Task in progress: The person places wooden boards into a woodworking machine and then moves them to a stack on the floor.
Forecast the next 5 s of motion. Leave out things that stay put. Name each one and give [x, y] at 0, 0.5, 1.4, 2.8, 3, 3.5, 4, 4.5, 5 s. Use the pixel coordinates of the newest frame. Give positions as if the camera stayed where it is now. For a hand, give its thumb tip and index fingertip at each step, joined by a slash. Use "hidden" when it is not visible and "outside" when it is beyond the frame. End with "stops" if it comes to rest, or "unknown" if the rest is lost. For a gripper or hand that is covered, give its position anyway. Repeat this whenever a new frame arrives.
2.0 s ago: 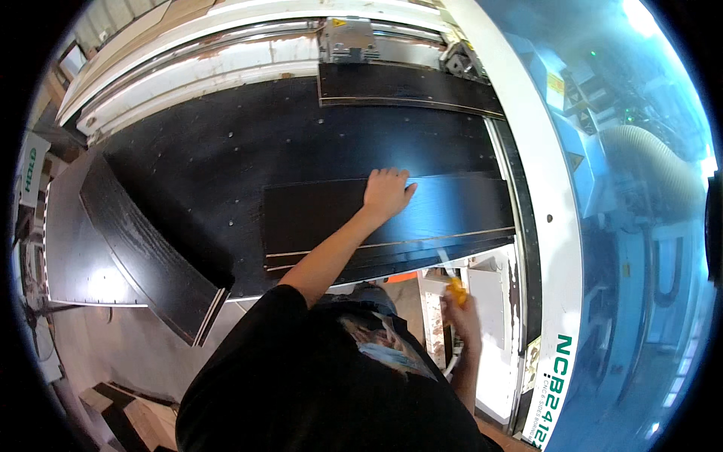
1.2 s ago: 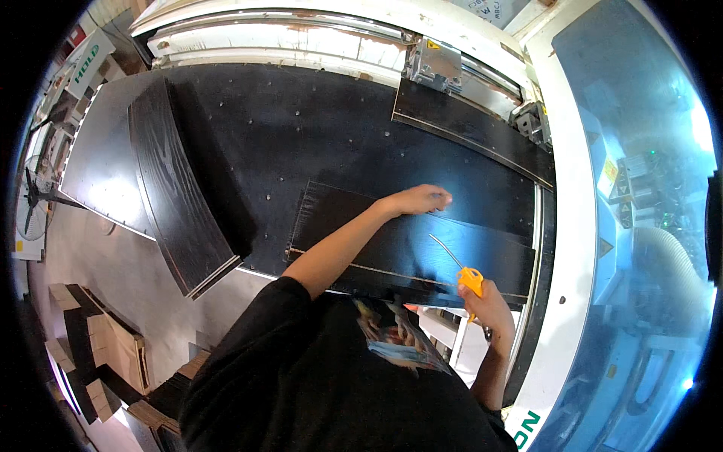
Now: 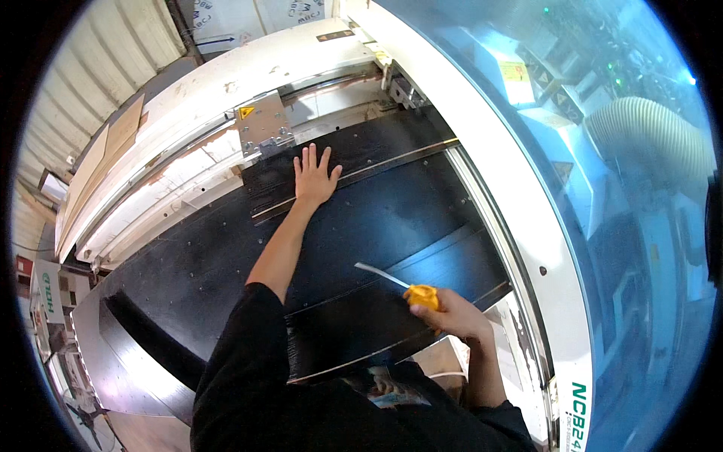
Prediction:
yellow air blow gun: [421, 296] [472, 244] [514, 324] hidden hidden hidden hidden [511, 339] [511, 339]
black wooden board: [352, 158] [332, 210] [321, 216] [271, 296] [253, 328] [171, 364] [161, 370] [160, 365] [144, 370]
black wooden board: [390, 307] [390, 307] [390, 307] [390, 307] [390, 307] [390, 307] [390, 307] [354, 310] [356, 266]
left hand: [339, 167]/[327, 147] [303, 231]/[291, 205] [295, 241]/[284, 215] [181, 357]/[175, 356] [173, 379]/[169, 382] [186, 390]/[170, 395] [179, 391]/[166, 398] [173, 387]/[161, 392] [187, 343]/[166, 332]
right hand: [412, 309]/[419, 311] [462, 250]/[476, 251] [509, 324]/[518, 323] [416, 213]/[423, 210] [387, 243]/[396, 235] [290, 416]/[287, 414] [302, 382]/[297, 378] [383, 359]/[369, 336] [358, 308]/[344, 290]

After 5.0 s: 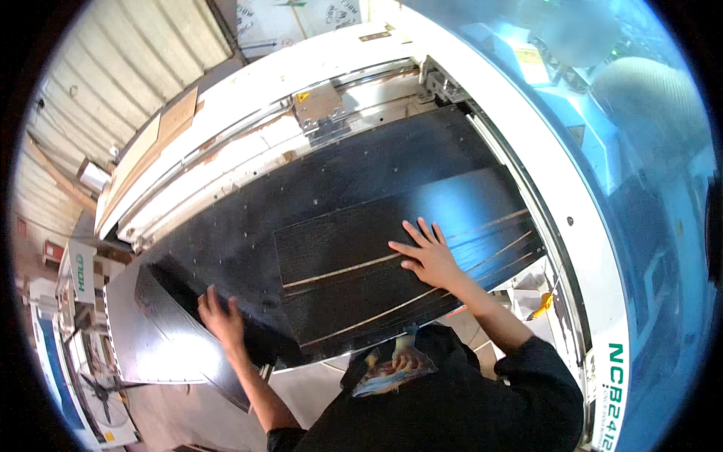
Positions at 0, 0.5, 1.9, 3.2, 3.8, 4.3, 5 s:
black wooden board: [401, 232] [380, 157] [409, 137] [403, 135] stops
left hand: [231, 300]/[211, 287] [318, 216]/[311, 198] [339, 183]/[316, 168] stops
right hand: [403, 264]/[391, 245] [405, 170]/[402, 154] [418, 151]/[447, 131] stops

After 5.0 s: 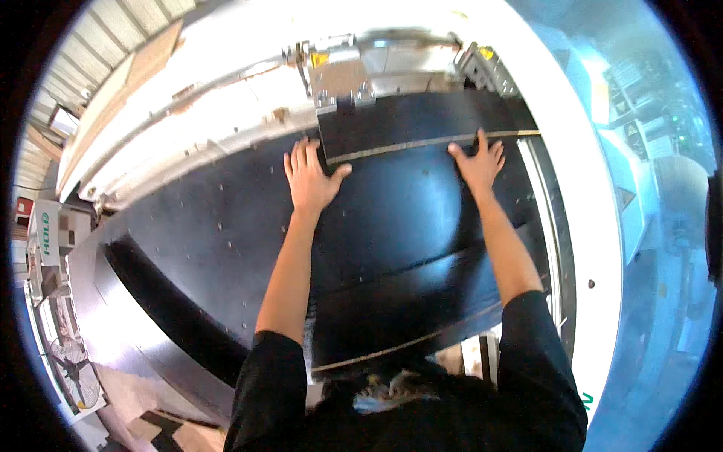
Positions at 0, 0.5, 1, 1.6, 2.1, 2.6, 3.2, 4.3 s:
yellow air blow gun: hidden [546, 347] [533, 332] [482, 360] [519, 368] [528, 361] [477, 368] [446, 354]
black wooden board: [427, 121] [481, 121] [481, 121] [481, 121] [481, 121] [481, 121] [481, 121] hidden
black wooden board: [418, 303] [418, 303] [418, 303] [440, 283] [440, 282] [437, 293] [439, 306] [439, 306]
left hand: [347, 167]/[315, 142] [343, 162]/[312, 135] [367, 200]/[348, 167] [428, 271]/[425, 243] [431, 273]/[430, 245] [434, 277]/[436, 251] [447, 288]/[443, 254] [439, 305]/[448, 276]
right hand: [449, 147]/[483, 130] [468, 270]/[478, 254] [520, 330]/[529, 327] [463, 356]/[461, 347] [505, 359]/[499, 360] [513, 348]/[506, 351] [458, 358]/[452, 350] [424, 347]/[428, 334]

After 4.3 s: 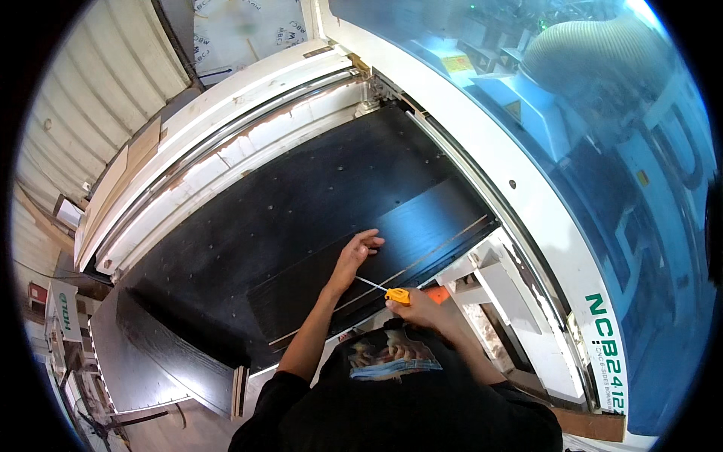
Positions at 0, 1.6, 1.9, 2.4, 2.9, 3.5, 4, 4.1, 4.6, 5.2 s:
yellow air blow gun: [398, 296] [389, 284] [390, 289] [401, 275] [425, 291] [425, 276] [446, 345] [454, 350] [464, 352] [464, 340]
left hand: [365, 247]/[378, 232] [350, 237]/[369, 234] [346, 235]/[367, 232] [349, 236]/[363, 228] [348, 234]/[363, 230] [439, 292]/[440, 269] [446, 338]/[457, 340] [455, 342]/[462, 344] [465, 344]/[472, 344] [456, 336]/[470, 334]
right hand: [386, 305]/[394, 299] [380, 287]/[394, 278] [380, 295]/[389, 288] [390, 278]/[403, 274] [414, 302]/[420, 304] [422, 290]/[426, 259] [529, 219]/[527, 191] [522, 226]/[520, 193] [576, 276]/[578, 221] [654, 359]/[654, 305]

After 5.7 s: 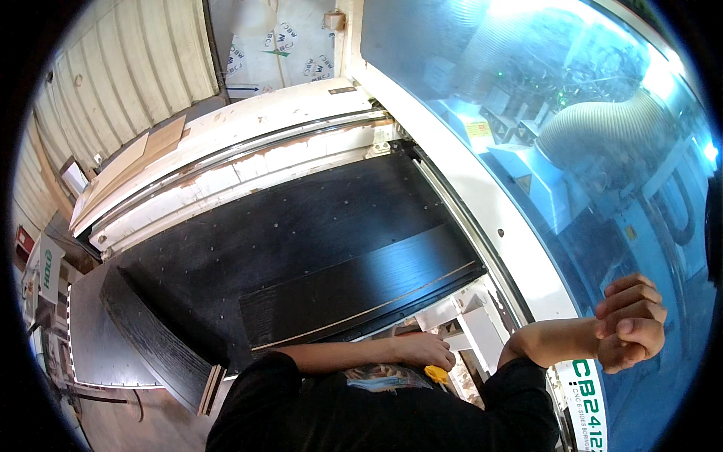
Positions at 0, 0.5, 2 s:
right hand: [624, 372]/[615, 329] [611, 355]/[606, 310] [610, 369]/[612, 323]

